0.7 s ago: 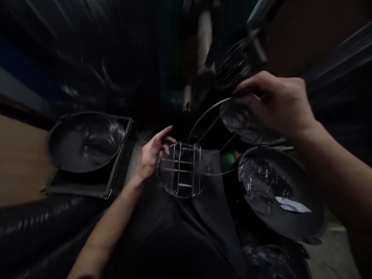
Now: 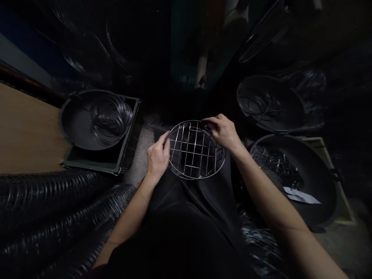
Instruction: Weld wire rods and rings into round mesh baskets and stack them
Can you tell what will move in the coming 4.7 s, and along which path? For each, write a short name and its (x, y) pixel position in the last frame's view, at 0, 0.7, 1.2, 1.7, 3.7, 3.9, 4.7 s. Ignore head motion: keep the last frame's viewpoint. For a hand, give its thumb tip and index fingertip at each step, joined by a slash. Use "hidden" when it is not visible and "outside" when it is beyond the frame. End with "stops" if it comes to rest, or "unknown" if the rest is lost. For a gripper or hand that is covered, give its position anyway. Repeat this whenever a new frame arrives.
thin wire ring: hidden hidden hidden hidden hidden (91, 102) (196, 151)
left hand: (170, 140)/(170, 132) (173, 146)/(170, 136) (171, 150)/(169, 137) (172, 147)/(168, 136) unknown
right hand: (209, 125)/(202, 122) (210, 133)/(205, 124) (224, 140)/(217, 128) (223, 140)/(214, 128) (215, 156)/(213, 154) (198, 174)/(193, 175) (219, 161)/(223, 153)

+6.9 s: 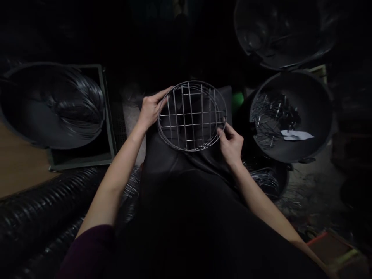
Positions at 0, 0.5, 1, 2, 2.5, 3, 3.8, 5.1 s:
round wire mesh basket: (192, 116) (195, 118) (192, 120) (188, 107) (186, 102) (189, 105) (189, 87) (187, 45)
short wire rods: hidden hidden hidden hidden (291, 98) (264, 96) (189, 90) (192, 20)
right hand: (219, 131)/(220, 121) (197, 152)/(222, 126) (220, 95)/(216, 93) (276, 98)/(274, 95) (281, 96)/(276, 98) (291, 95)/(285, 91) (195, 100)/(185, 86) (198, 44)/(190, 31)

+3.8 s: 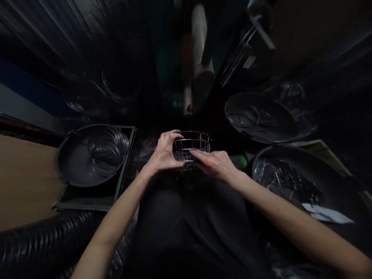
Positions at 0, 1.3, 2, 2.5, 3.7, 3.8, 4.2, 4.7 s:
round wire mesh basket: (192, 150) (191, 127) (189, 121) (186, 117) (191, 132) (191, 132) (190, 126) (189, 125)
short wire rods: (192, 153) (193, 120) hidden hidden hidden hidden hidden hidden
left hand: (184, 160)/(183, 137) (188, 133)/(185, 114) (187, 121)/(182, 102) (175, 129)/(162, 102) (184, 145)/(183, 124) (185, 145)/(184, 125) (186, 135)/(185, 114) (188, 130)/(185, 111)
right hand: (196, 161)/(189, 150) (197, 131)/(192, 124) (201, 115)/(205, 117) (229, 147)/(221, 154) (194, 142)/(188, 138) (195, 143)/(188, 138) (196, 132)/(190, 127) (199, 126)/(199, 125)

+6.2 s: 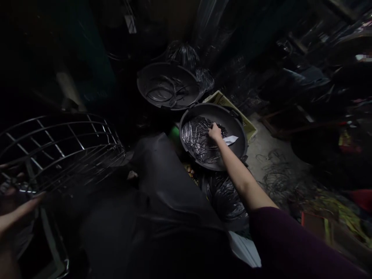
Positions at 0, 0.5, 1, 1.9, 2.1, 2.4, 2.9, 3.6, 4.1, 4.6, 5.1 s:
round wire mesh basket: hidden (99, 161) (99, 158) (74, 137) (74, 141) (72, 139) (63, 127) (48, 154) (82, 148) (87, 143) (77, 138)
short wire rods: hidden (198, 136) (109, 162) (74, 133) hidden hidden hidden (76, 167) hidden hidden hidden
right hand: (207, 129)/(207, 127) (190, 134)/(188, 134) (110, 166)/(115, 163) (88, 144)/(79, 140) (86, 142)/(76, 136) (86, 129)/(89, 128) (69, 107)/(81, 108) (74, 186)/(92, 166) (95, 157)/(85, 149) (103, 152)/(89, 145) (94, 142)/(81, 136)

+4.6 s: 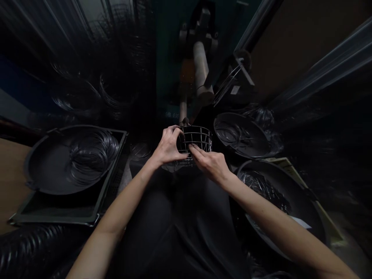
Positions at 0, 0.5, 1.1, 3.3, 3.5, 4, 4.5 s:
round wire mesh basket: (192, 144) (188, 138) (184, 137) (186, 150) (186, 149) (184, 153) (186, 152)
short wire rods: hidden hidden hidden (256, 186) (249, 190) (262, 186) (195, 163)
left hand: (185, 153)/(183, 137) (184, 143)/(183, 128) (176, 143)/(177, 116) (174, 163)/(170, 132) (179, 162)/(173, 132) (178, 161)/(178, 138) (178, 162)/(182, 145)
right hand: (197, 154)/(188, 145) (195, 145)/(187, 137) (197, 139)/(196, 137) (255, 187)/(254, 185) (248, 192)/(248, 190) (258, 180)/(259, 179) (196, 166)/(194, 164)

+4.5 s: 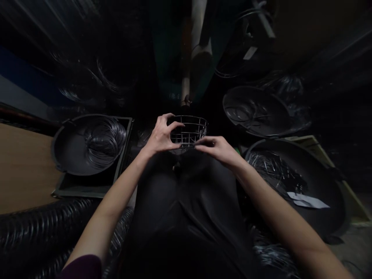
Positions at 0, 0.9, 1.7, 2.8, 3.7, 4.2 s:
round wire mesh basket: (187, 133) (187, 119) (183, 113) (182, 130) (187, 120) (186, 116)
short wire rods: (196, 143) (190, 116) hidden (183, 129) hidden hidden
left hand: (180, 144)/(183, 126) (181, 127)/(181, 107) (181, 111)/(179, 91) (174, 139)/(176, 120) (180, 126)/(183, 105) (181, 116)/(179, 96)
right hand: (197, 147)/(195, 145) (192, 124)/(187, 119) (195, 105)/(197, 103) (182, 132)/(182, 130) (193, 123)/(188, 117) (198, 112)/(197, 111)

